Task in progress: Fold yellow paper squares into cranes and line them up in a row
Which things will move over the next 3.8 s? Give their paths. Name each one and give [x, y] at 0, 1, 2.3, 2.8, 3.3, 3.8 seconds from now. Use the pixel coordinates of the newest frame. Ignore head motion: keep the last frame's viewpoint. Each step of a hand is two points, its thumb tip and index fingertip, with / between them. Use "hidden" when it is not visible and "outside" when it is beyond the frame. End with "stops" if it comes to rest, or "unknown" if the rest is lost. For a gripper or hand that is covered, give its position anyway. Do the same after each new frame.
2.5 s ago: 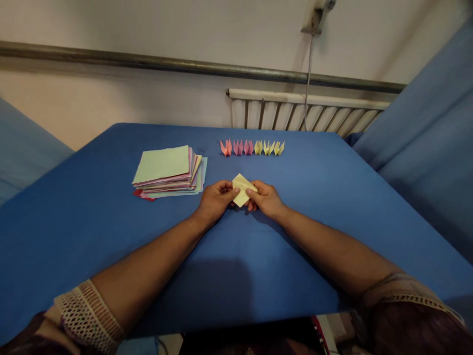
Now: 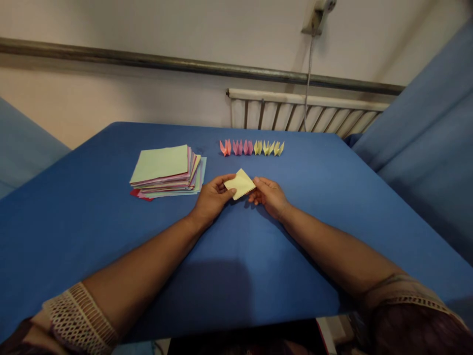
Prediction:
left hand: [240, 191]/[236, 176] [238, 187]/[235, 178] [242, 191]/[239, 178] [242, 191]/[237, 175] [240, 189]/[236, 179] [239, 190]/[237, 186]
right hand: [252, 177]/[249, 185] [243, 189]/[244, 187] stops

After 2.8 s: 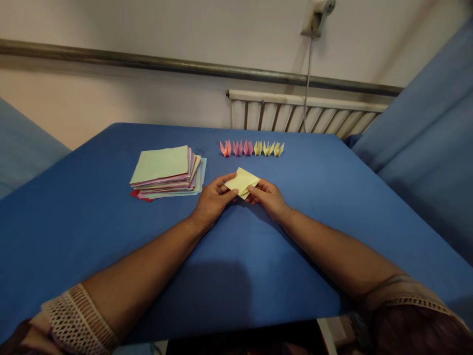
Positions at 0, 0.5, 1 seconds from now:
left hand: [242, 191]/[237, 175] [240, 189]/[237, 180] [239, 190]/[238, 187]

